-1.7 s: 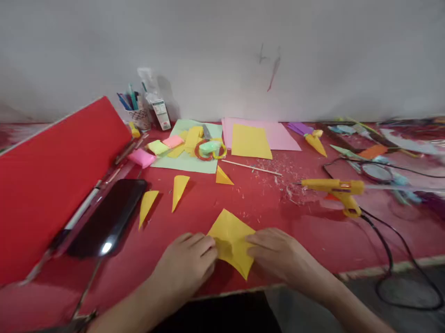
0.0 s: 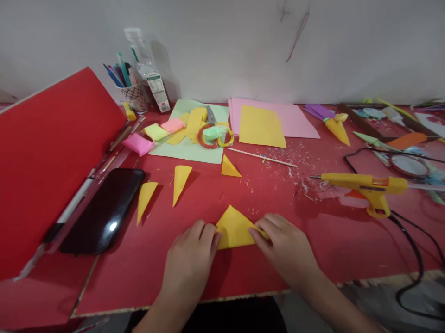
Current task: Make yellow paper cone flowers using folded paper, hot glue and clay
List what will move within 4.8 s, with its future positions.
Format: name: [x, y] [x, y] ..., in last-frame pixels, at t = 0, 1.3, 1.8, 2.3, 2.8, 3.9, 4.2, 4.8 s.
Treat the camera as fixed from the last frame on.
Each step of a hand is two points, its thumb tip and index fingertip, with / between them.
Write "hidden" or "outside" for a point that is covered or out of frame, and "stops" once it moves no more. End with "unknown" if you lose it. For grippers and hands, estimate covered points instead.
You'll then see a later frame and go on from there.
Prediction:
yellow folded paper square: [234, 230] [232, 230] [227, 228] [230, 231] [234, 231] [241, 225] [235, 267] [240, 238]
left hand: [213, 231]/[209, 241] [204, 251]/[230, 223] [201, 250]/[228, 222] [202, 251]/[228, 222] [203, 251]/[228, 222] [235, 241]/[240, 221] [233, 223]/[223, 236] [188, 202]/[188, 207]
right hand: [253, 225]/[258, 238] [254, 219]/[258, 234] [230, 263]/[213, 245] [243, 272]/[232, 245] [281, 258]/[262, 243] [260, 235]/[252, 237] [248, 227]/[251, 242] [273, 209]/[279, 225]

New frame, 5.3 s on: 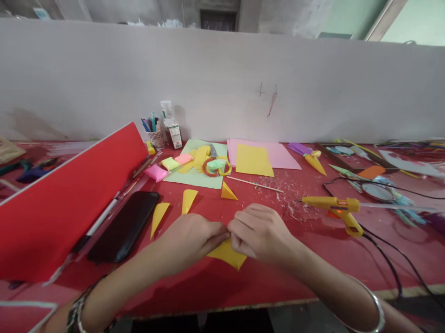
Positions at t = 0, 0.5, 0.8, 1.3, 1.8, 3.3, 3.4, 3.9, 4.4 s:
yellow folded paper square: [230, 253] [216, 214] [219, 200] [224, 205] [214, 207] [224, 206] [224, 207] [223, 204] [222, 210]
left hand: [225, 231]/[209, 246] [204, 206]/[193, 223] [213, 205]/[222, 203] [220, 214]/[215, 194] unknown
right hand: [236, 228]/[237, 238] [252, 203]/[245, 201] [230, 205]/[228, 203] [225, 208]/[230, 217] [233, 219]/[225, 200] [223, 210]/[225, 221] [224, 210]/[226, 222] [226, 211]/[226, 220] [223, 218]/[219, 226]

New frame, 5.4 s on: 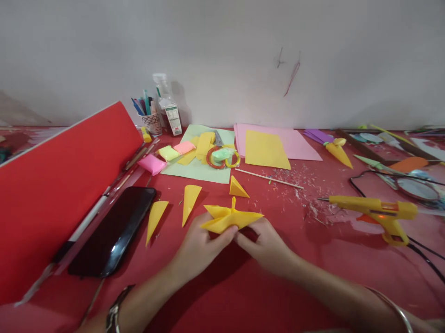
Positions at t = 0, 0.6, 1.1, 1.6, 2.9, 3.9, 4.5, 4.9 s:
yellow folded paper square: [232, 219] [232, 219] [235, 215] [232, 224] [226, 232] [228, 237] [226, 234] [229, 238]
left hand: [235, 229]/[238, 221] [235, 228]/[230, 236] [234, 221]/[237, 237] [239, 226]/[232, 254] [234, 222]/[215, 245] [236, 229]/[238, 251] [233, 225]/[237, 254] [229, 228]/[226, 252]
right hand: [233, 230]/[224, 231] [239, 219]/[233, 219] [241, 215]/[240, 209] [238, 222]/[236, 205] [234, 224]/[250, 247] [234, 230]/[246, 253] [230, 234]/[241, 251] [230, 236]/[240, 258]

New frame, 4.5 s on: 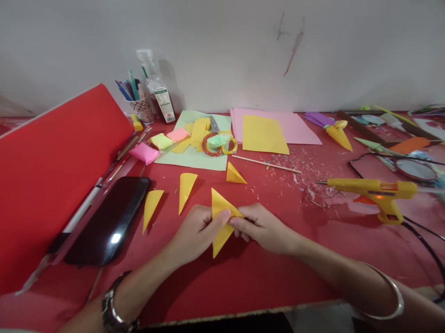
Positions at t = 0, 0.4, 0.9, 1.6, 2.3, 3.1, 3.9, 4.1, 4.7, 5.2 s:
yellow folded paper square: [223, 220] [226, 223] [224, 218] [220, 218] [226, 224] [226, 218] [223, 214] [223, 205] [227, 206] [226, 203]
left hand: [230, 211]/[235, 238] [225, 213]/[223, 237] [222, 210]/[211, 237] unknown
right hand: [227, 220]/[238, 235] [227, 221]/[237, 242] [222, 233]/[235, 253] [231, 227]/[228, 208] [232, 214]/[239, 216] [236, 208]/[240, 207] [239, 213]/[232, 213] [237, 214]/[236, 216] [238, 205]/[242, 206] [233, 211]/[230, 208]

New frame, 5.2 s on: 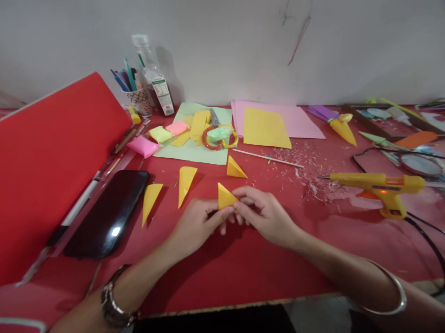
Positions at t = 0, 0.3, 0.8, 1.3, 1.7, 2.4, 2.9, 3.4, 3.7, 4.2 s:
yellow folded paper square: [226, 197] [228, 201] [225, 219] [225, 222] [224, 224] [222, 200] [221, 197] [219, 202] [218, 203] [222, 195]
left hand: [233, 207]/[231, 227] [236, 211]/[231, 234] [230, 204]/[221, 216] [225, 203]/[209, 219] [229, 206]/[210, 225] [234, 211]/[226, 239] [231, 207]/[223, 236] [233, 211]/[221, 241] [233, 210]/[216, 244] [215, 187]/[220, 217]
right hand: [234, 205]/[231, 202] [235, 205]/[241, 215] [231, 215]/[240, 223] [228, 219]/[237, 226] [227, 220]/[237, 225] [233, 204]/[241, 226] [234, 203]/[237, 226] [233, 207]/[238, 231] [234, 207]/[238, 229] [235, 202]/[235, 214]

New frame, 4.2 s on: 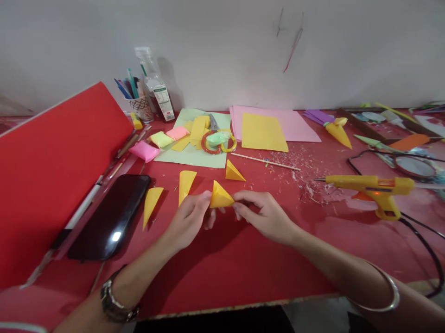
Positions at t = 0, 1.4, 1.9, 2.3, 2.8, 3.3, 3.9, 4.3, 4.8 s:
yellow folded paper square: [220, 197] [223, 196] [225, 195] [226, 195] [222, 199] [224, 190] [221, 190] [221, 199] [219, 207]
left hand: [214, 190]/[218, 219] [215, 192]/[213, 209] [216, 192]/[216, 208] [216, 196]/[213, 213] [213, 194]/[211, 210] [212, 194]/[209, 210] [214, 200]/[218, 210] [228, 210]/[221, 224] [231, 216]/[220, 241]
right hand: [233, 204]/[233, 216] [242, 197]/[227, 186] [241, 191]/[232, 186] [238, 197]/[228, 191] [238, 195]/[228, 196] [240, 196]/[229, 196] [236, 202]/[241, 209] [232, 214]/[241, 219] [230, 222]/[242, 230]

